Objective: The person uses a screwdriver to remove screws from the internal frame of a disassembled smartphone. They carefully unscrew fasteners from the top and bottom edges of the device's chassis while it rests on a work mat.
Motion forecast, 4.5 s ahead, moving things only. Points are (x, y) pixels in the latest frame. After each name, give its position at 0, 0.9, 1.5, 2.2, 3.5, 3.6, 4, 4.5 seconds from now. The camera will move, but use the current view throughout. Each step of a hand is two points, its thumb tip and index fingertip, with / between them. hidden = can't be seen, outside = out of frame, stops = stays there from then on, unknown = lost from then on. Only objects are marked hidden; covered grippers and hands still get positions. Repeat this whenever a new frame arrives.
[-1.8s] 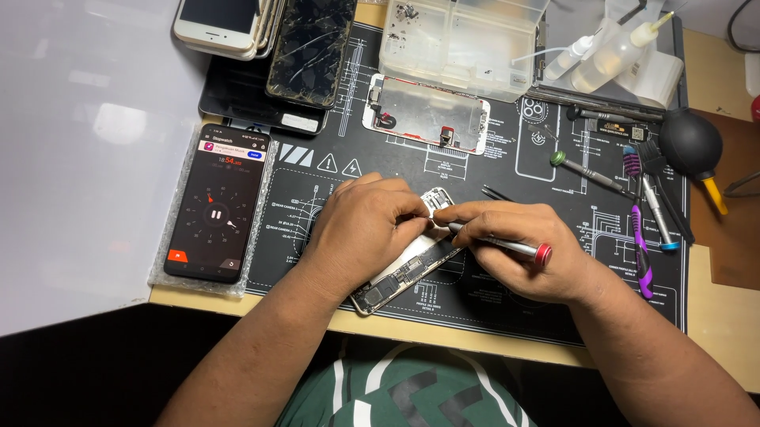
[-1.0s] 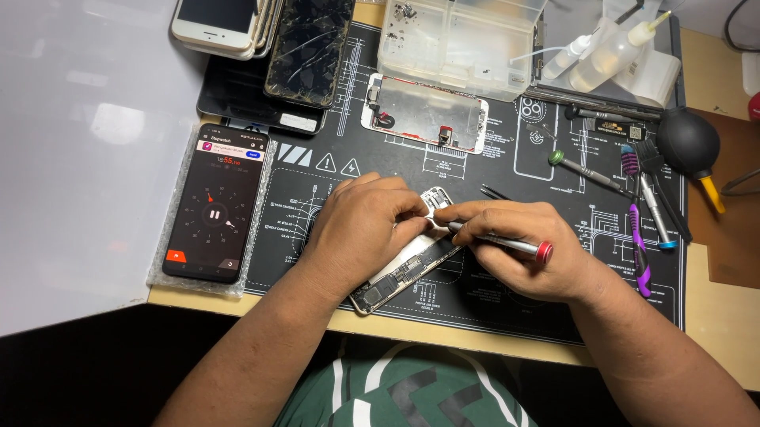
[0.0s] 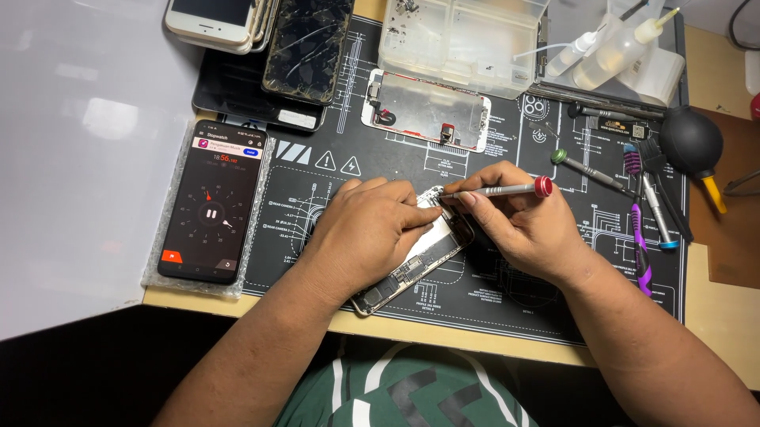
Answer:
silver precision screwdriver with red cap: (499, 191) (497, 190) (497, 188) (498, 188) (501, 173) (499, 170) stops
right hand: (466, 192)/(463, 189) (465, 192)/(462, 188) (464, 190)/(461, 188) (466, 190)/(462, 189) (469, 175)/(464, 182) (469, 170)/(464, 179) (461, 164)/(462, 175) (459, 166)/(461, 179)

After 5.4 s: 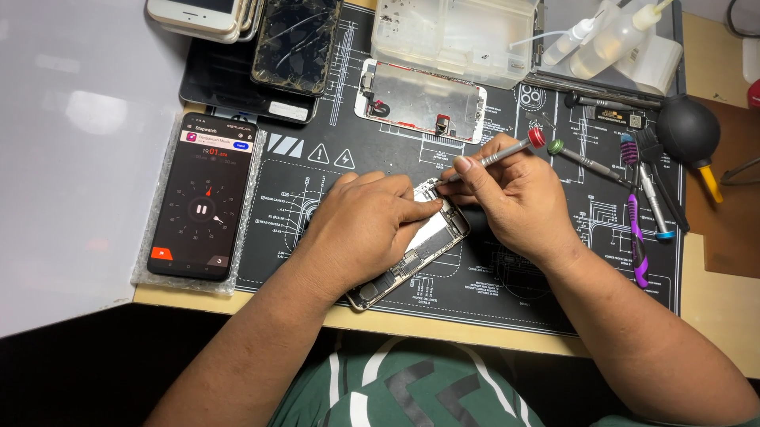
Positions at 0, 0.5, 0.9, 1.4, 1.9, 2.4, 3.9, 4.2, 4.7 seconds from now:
silver precision screwdriver with red cap: (493, 159) (493, 161) (478, 180) (459, 169) (457, 172) (454, 170) (536, 186) stops
left hand: (422, 213)/(434, 212) (423, 213)/(434, 212) (421, 211)/(432, 212) (426, 219)/(423, 227) (433, 223)/(439, 216) (434, 223)/(438, 214) (369, 164)/(371, 146) (391, 176)/(393, 157) (406, 149)/(389, 155)
right hand: (456, 160)/(459, 171) (454, 162)/(459, 175) (450, 187)/(450, 182) (440, 183)/(471, 134) (466, 169)/(468, 132) (459, 162)/(466, 132) (535, 192)/(540, 190) stops

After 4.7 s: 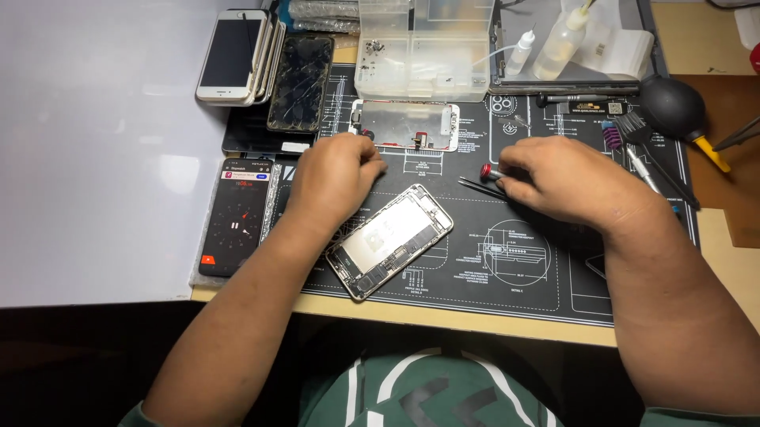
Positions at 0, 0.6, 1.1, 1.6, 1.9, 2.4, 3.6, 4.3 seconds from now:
silver precision screwdriver with red cap: (507, 179) (507, 178) (509, 177) (512, 179) (514, 178) (531, 177) (542, 182) (539, 184)
left hand: (384, 163)/(372, 170) (381, 117)/(383, 112) (387, 131)/(389, 116) (400, 138)/(392, 127) (399, 51)/(394, 56) (391, 32)/(389, 40) (490, 121)/(488, 126) (418, 141)/(423, 139)
right hand: (503, 185)/(517, 182) (504, 184)/(515, 181) (504, 182)/(518, 179) (508, 180)/(500, 172) (507, 182)/(516, 179) (526, 183)/(544, 185) (534, 182)/(544, 183) (532, 193)/(553, 187)

